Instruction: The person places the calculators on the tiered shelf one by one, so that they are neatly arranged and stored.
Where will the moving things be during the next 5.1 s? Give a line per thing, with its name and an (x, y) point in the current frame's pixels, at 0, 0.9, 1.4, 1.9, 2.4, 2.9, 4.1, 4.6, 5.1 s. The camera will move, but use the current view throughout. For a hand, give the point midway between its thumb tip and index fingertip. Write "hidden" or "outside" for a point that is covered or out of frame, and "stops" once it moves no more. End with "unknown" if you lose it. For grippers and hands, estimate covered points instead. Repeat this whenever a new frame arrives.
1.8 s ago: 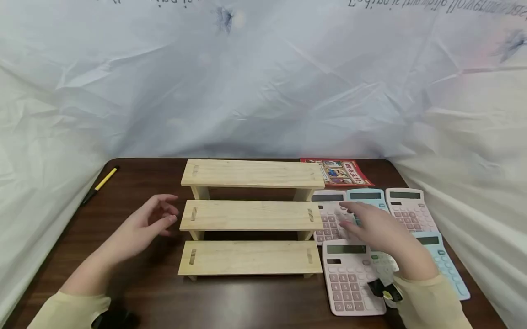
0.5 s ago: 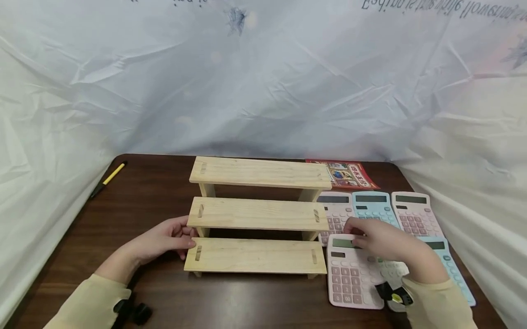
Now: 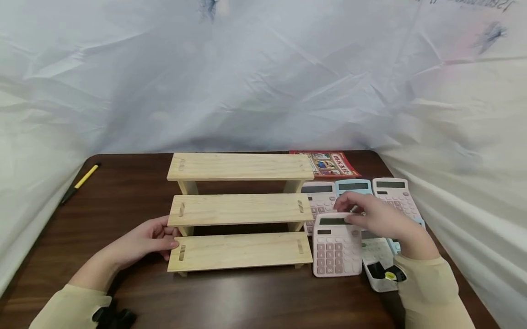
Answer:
pink calculator: (337, 245) (343, 219) (279, 184) (238, 166) (234, 167) (232, 166) (218, 159) (214, 156) (212, 154)
right hand: (345, 215) (365, 185) (296, 148) (251, 132) (239, 141) (230, 170) (226, 180) (221, 180) (217, 181)

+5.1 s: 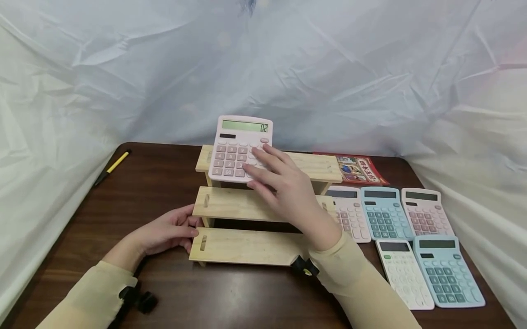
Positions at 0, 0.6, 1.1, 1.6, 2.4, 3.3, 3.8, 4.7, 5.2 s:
right hand: (247, 176) (250, 175) (300, 175) (334, 174) (349, 199) (356, 196) (350, 197) (339, 196) (322, 200)

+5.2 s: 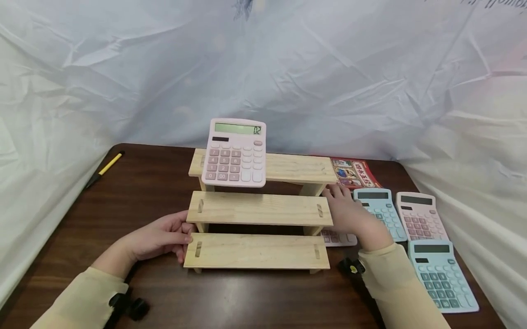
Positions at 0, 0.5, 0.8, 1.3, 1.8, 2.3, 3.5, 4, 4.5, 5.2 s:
pink calculator: (336, 221) (337, 223) (339, 225) (342, 223) (345, 222) (351, 212) (360, 206) (337, 179) (323, 165) (305, 165)
right hand: (318, 203) (326, 202) (330, 198) (342, 196) (351, 197) (362, 191) (385, 185) (370, 157) (347, 136) (309, 133)

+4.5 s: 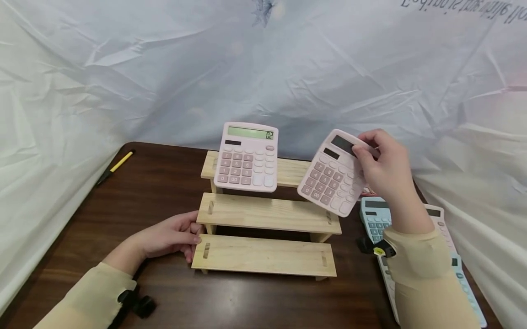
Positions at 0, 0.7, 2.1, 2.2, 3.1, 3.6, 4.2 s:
pink calculator: (336, 173) (317, 171) (312, 163) (312, 163) (306, 162) stops
left hand: (206, 232) (206, 231) (205, 233) (206, 233) (204, 221) stops
right hand: (360, 144) (322, 139) (308, 182) stops

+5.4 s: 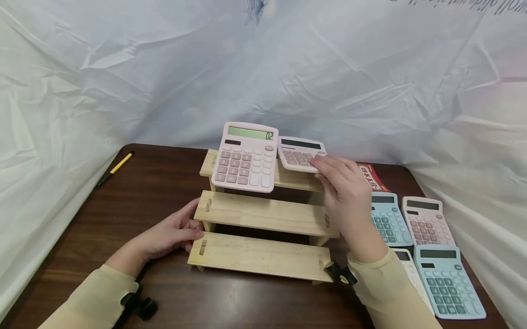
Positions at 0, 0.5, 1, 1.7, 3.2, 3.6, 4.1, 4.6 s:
blue calculator: (388, 219) (388, 219) (388, 219) (388, 219) (366, 218) (366, 216) (359, 225) (326, 230)
right hand: (317, 166) (309, 188) (303, 188) (349, 177) (367, 219) (368, 215) (360, 228) (327, 239)

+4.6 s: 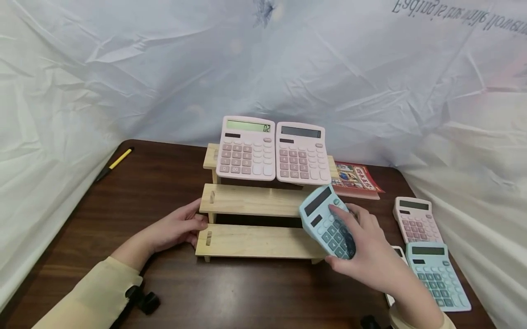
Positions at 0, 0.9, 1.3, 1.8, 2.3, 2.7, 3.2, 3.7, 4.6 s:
blue calculator: (331, 225) (294, 213) (283, 208) (269, 202) (257, 197) (253, 194) (242, 193) stops
right hand: (330, 234) (292, 220) (280, 217) (281, 225) (279, 224) (271, 224) (261, 229) (274, 227) (367, 249)

